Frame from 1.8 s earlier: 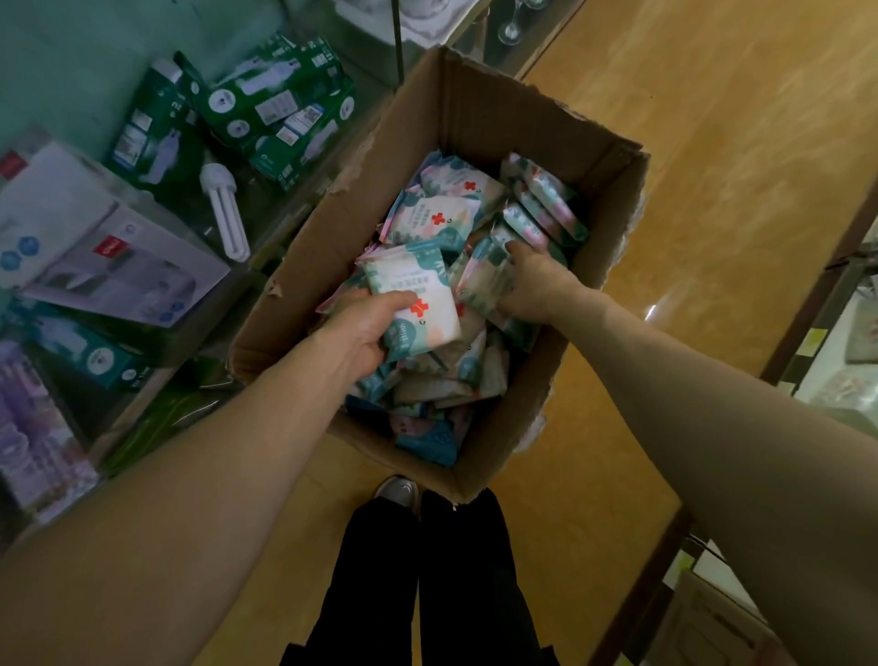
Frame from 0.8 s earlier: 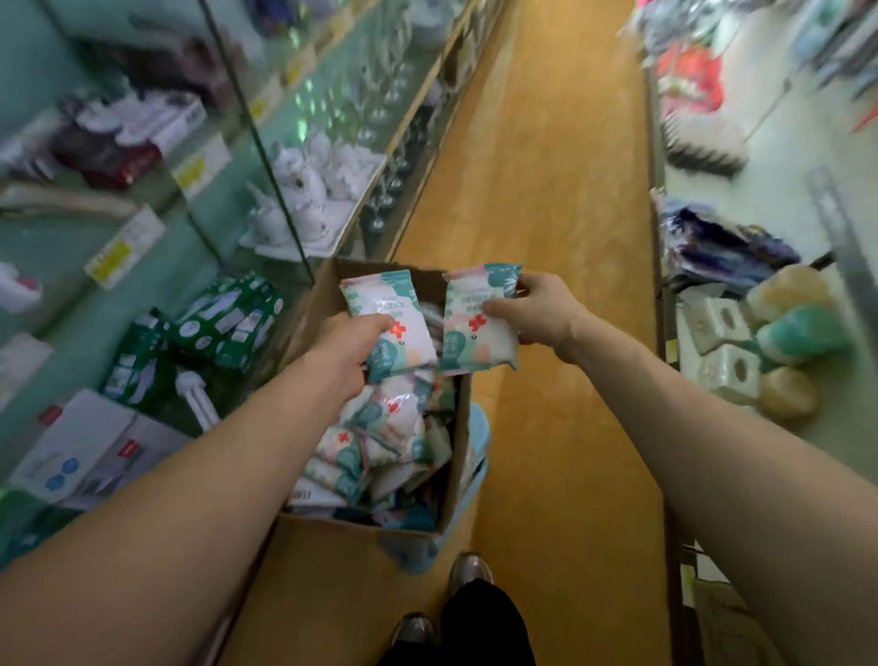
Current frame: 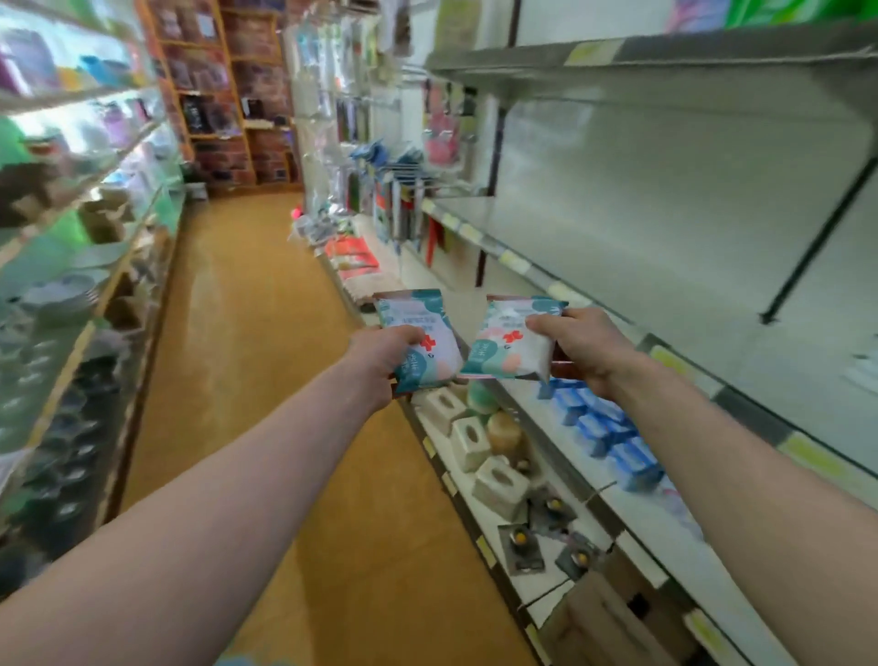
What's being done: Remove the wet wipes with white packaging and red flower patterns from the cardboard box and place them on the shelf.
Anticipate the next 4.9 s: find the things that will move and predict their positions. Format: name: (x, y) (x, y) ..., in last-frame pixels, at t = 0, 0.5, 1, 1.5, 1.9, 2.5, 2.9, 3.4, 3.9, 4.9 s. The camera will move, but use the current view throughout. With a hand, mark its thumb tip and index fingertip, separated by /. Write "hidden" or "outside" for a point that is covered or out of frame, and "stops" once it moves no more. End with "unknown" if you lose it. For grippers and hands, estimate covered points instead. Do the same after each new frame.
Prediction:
white and teal wet wipes pack: (420, 339) (702, 298) (866, 288) outside outside outside outside outside outside outside
white and teal wet wipes pack: (513, 338) (798, 322) outside outside outside outside outside stops
left hand: (427, 343)/(418, 336) (706, 307)/(701, 309) (868, 299)/(855, 296) outside outside outside outside outside outside outside
right hand: (524, 323)/(526, 325) (823, 313)/(829, 317) outside outside outside outside outside outside outside outside

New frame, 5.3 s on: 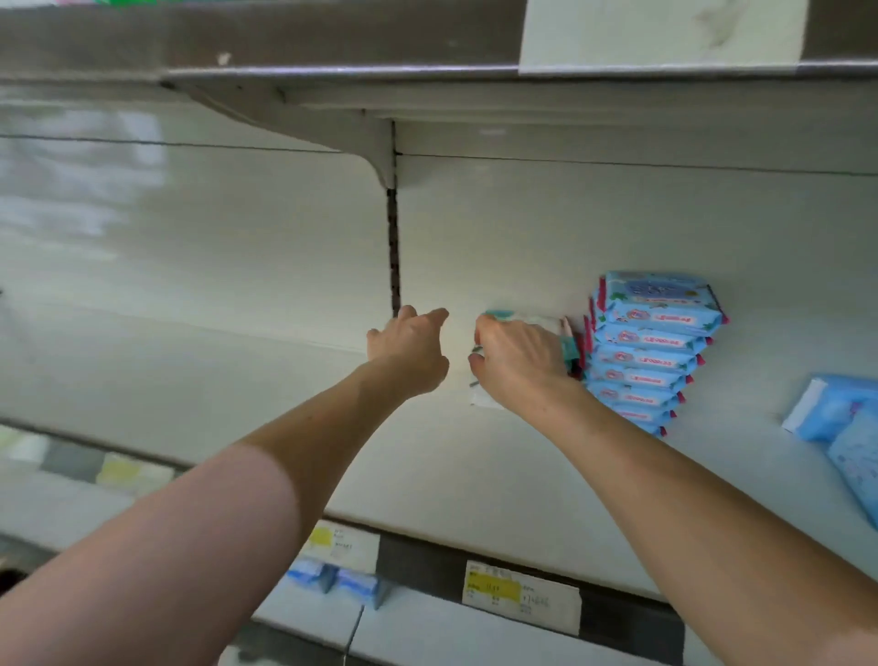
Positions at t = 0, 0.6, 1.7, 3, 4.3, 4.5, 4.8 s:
left hand: (435, 350)/(442, 308) (54, 604)/(43, 508) unknown
right hand: (474, 342)/(481, 328) (143, 530)/(147, 510) unknown

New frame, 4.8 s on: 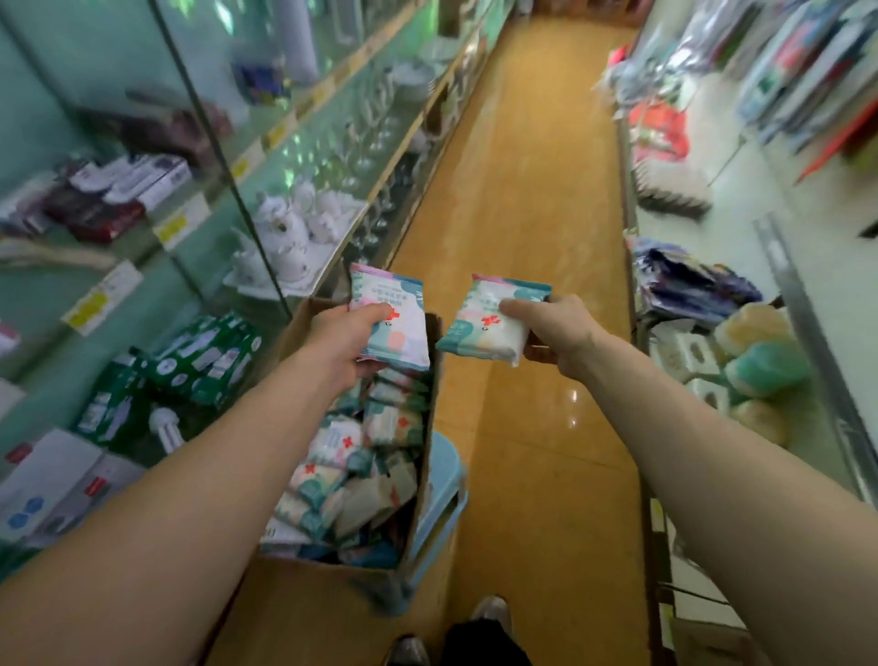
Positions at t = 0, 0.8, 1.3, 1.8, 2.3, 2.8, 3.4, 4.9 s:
white wet wipes pack, pink edge: (391, 317) outside outside hidden hidden hidden hidden hidden
white and teal wet wipes pack: (494, 320) outside outside hidden hidden hidden hidden hidden
left hand: (393, 313)/(392, 308) outside outside unknown
right hand: (502, 307)/(507, 307) outside outside unknown

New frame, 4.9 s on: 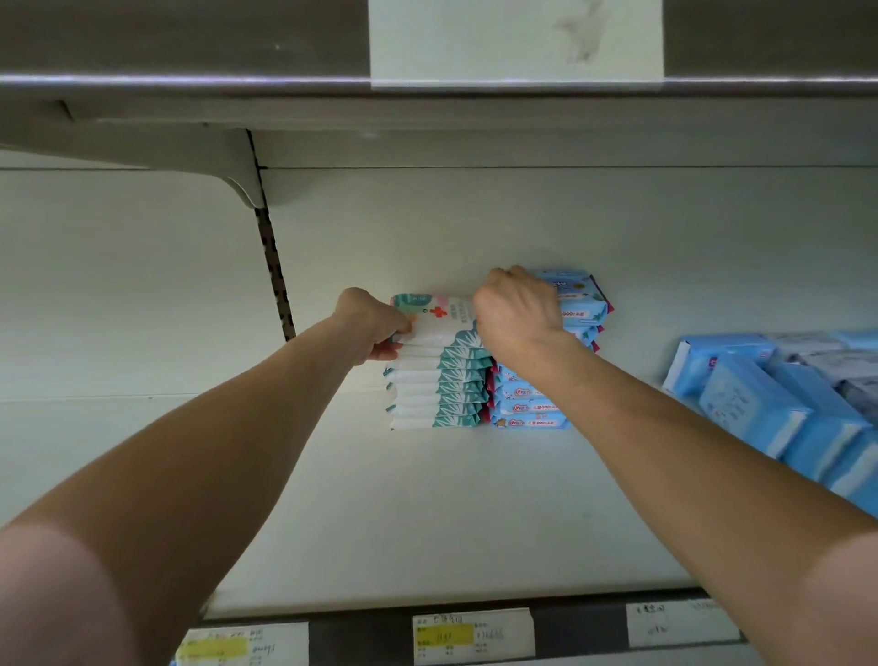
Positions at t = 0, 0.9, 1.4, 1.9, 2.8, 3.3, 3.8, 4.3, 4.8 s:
white wet wipes pack, pink edge: (438, 319) (420, 318) (436, 320) (431, 319) (433, 333) hidden hidden hidden hidden
left hand: (400, 337)/(397, 331) (406, 316)/(395, 306) (436, 333)/(432, 304) (411, 338)/(421, 297) (146, 524)/(147, 472) unknown
right hand: (491, 308)/(489, 303) (464, 327)/(430, 293) (479, 323)/(466, 306) (475, 331)/(460, 307) (208, 474)/(210, 470) unknown

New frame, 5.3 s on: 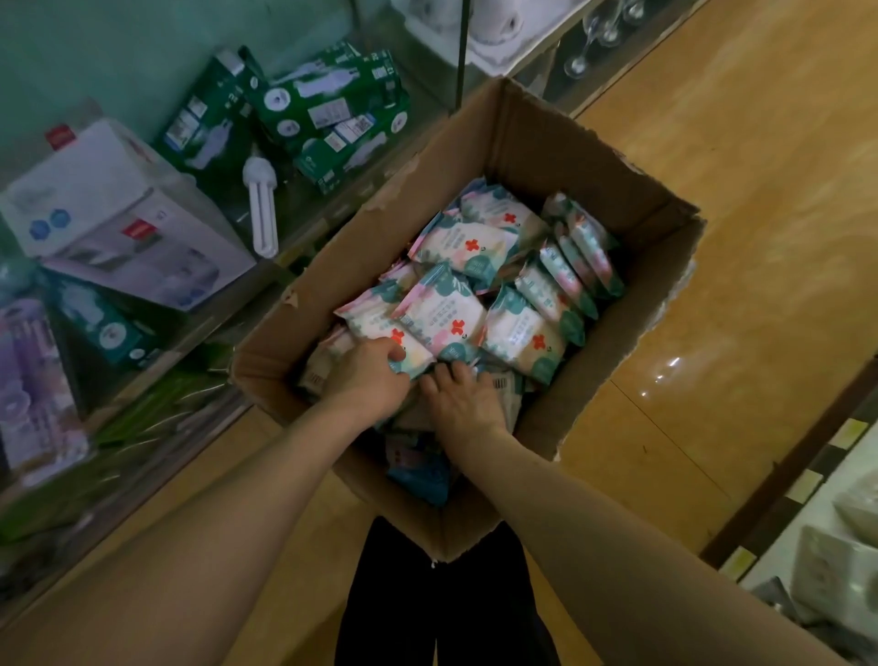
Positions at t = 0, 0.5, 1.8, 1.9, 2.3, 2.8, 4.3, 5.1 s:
white wet wipes pack, red flower: hidden hidden (459, 268) (530, 239) hidden hidden hidden hidden
white wet wipes pack, red flower: (428, 405) (445, 383) (557, 315) (643, 302) hidden hidden hidden hidden
left hand: (403, 370)/(401, 350) (449, 394)/(437, 383) (456, 293)/(449, 302) (525, 266)/(509, 278) unknown
right hand: (437, 418)/(426, 370) (437, 361)/(433, 349) (541, 320)/(562, 342) (620, 298)/(624, 322) unknown

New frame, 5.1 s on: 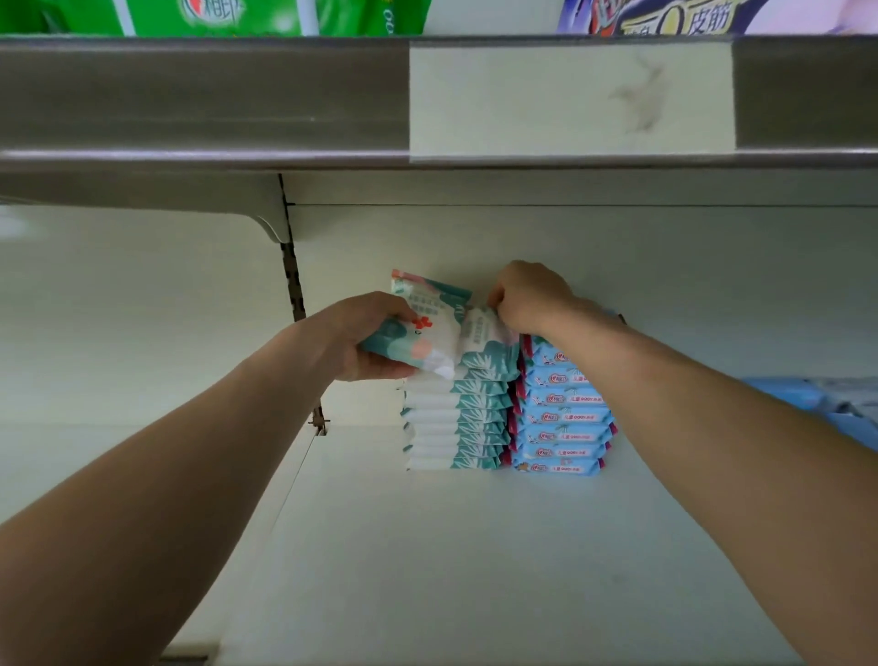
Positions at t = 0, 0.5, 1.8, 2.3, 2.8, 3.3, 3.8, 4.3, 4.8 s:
white wet wipes pack, red flower: (418, 325) (381, 319) (329, 379) (442, 316) (459, 323) (451, 327) (464, 329) (458, 323) (458, 323)
white wet wipes pack, red flower: (483, 342) (460, 345) (463, 354) stops
left hand: (419, 331)/(415, 326) (377, 324)/(375, 325) (307, 366)/(325, 373) (417, 323)/(420, 316) (441, 330)/(429, 318) (451, 361)/(434, 290) (429, 353)/(450, 305) (421, 363)/(437, 305) (280, 464)/(262, 406)
right hand: (510, 310)/(491, 307) (457, 319)/(452, 315) (370, 372)/(363, 378) (485, 320)/(485, 333) (508, 305)/(532, 331) (472, 341)/(481, 312) (498, 348)/(486, 317) (493, 344)/(469, 308) (370, 413)/(352, 397)

